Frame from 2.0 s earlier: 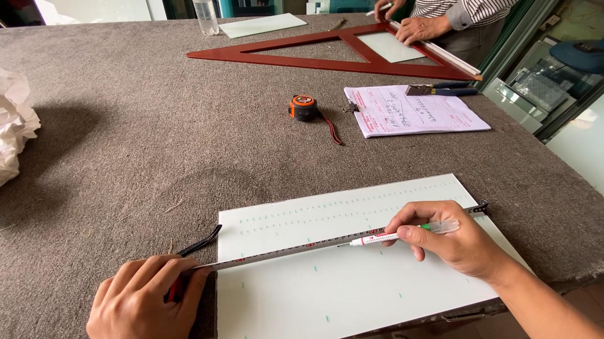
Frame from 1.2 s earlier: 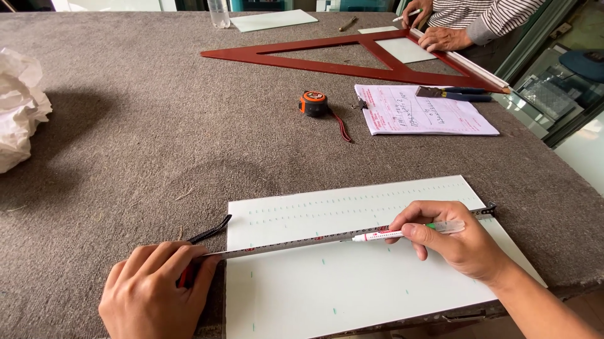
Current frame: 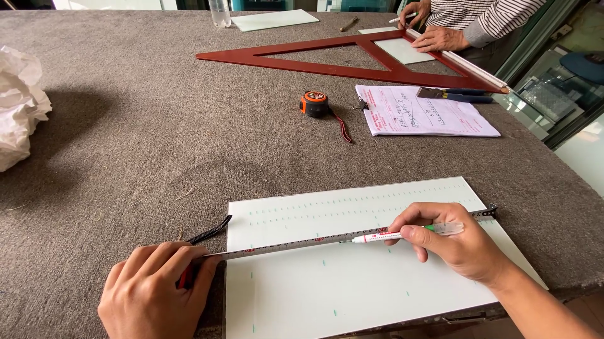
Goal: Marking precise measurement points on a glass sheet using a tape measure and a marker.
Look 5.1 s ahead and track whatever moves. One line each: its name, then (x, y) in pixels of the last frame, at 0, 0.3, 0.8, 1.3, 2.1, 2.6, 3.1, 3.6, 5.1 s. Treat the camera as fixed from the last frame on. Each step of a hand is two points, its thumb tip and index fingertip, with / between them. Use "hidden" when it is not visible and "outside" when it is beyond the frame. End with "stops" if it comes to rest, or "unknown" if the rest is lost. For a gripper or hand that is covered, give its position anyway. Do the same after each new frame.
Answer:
white marker with green band: (403, 234) (405, 232) (399, 234) (398, 233) (398, 234) (399, 230) (394, 234) (393, 234) (384, 237)
left hand: (210, 249)/(202, 250) (211, 250)/(202, 251) (212, 250)/(202, 256) (211, 250)/(203, 250) (210, 250)/(202, 253) (212, 252)/(200, 258) stops
right hand: (401, 232)/(392, 237) (405, 227)/(394, 233) (399, 230)/(390, 237) (398, 229)/(387, 235) (397, 230)/(387, 236) (401, 225)/(391, 232) (394, 230)/(384, 235) (392, 230)/(383, 236) (383, 237)/(374, 238)

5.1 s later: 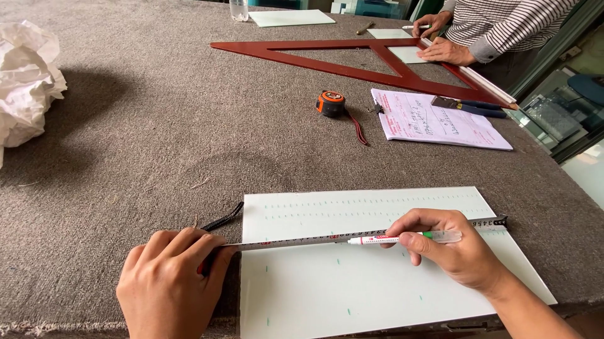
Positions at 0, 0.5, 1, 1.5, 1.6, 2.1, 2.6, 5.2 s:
white marker with green band: (400, 239) (399, 239) (399, 240) (403, 237) (404, 236) (451, 211) (453, 212) (495, 209)
black and red extended tape measure: (205, 264) (205, 264) (205, 264) (210, 263) (210, 264) (209, 261) (195, 255) (215, 268)
left hand: (230, 241)/(216, 249) (230, 241)/(217, 252) (230, 241)/(218, 250) (231, 241)/(220, 245) (229, 241)/(220, 246) (227, 242)/(220, 243) (225, 247)/(201, 241) unknown
right hand: (400, 239)/(390, 239) (399, 238)/(388, 239) (399, 237)/(388, 240) (404, 234)/(393, 237) (406, 233)/(394, 235) (478, 209)/(444, 216) (436, 228)/(437, 227) (492, 207)/(474, 194)

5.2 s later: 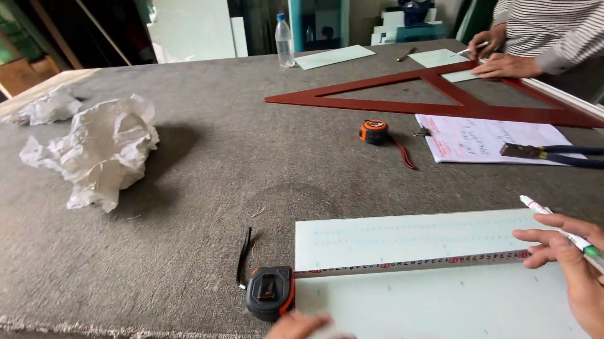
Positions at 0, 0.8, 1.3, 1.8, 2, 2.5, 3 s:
white marker with green band: (564, 234) outside (575, 273) (471, 284) (470, 279) (462, 282) (463, 282)
black and red extended tape measure: (270, 292) (268, 291) (264, 294) (273, 299) (271, 303) (264, 308) (265, 308)
right hand: (559, 231)/(537, 217) outside/(576, 248) (586, 259)/(552, 267) (471, 281)/(453, 284) (468, 278)/(451, 279) (458, 280)/(446, 281) (457, 281)/(446, 283)

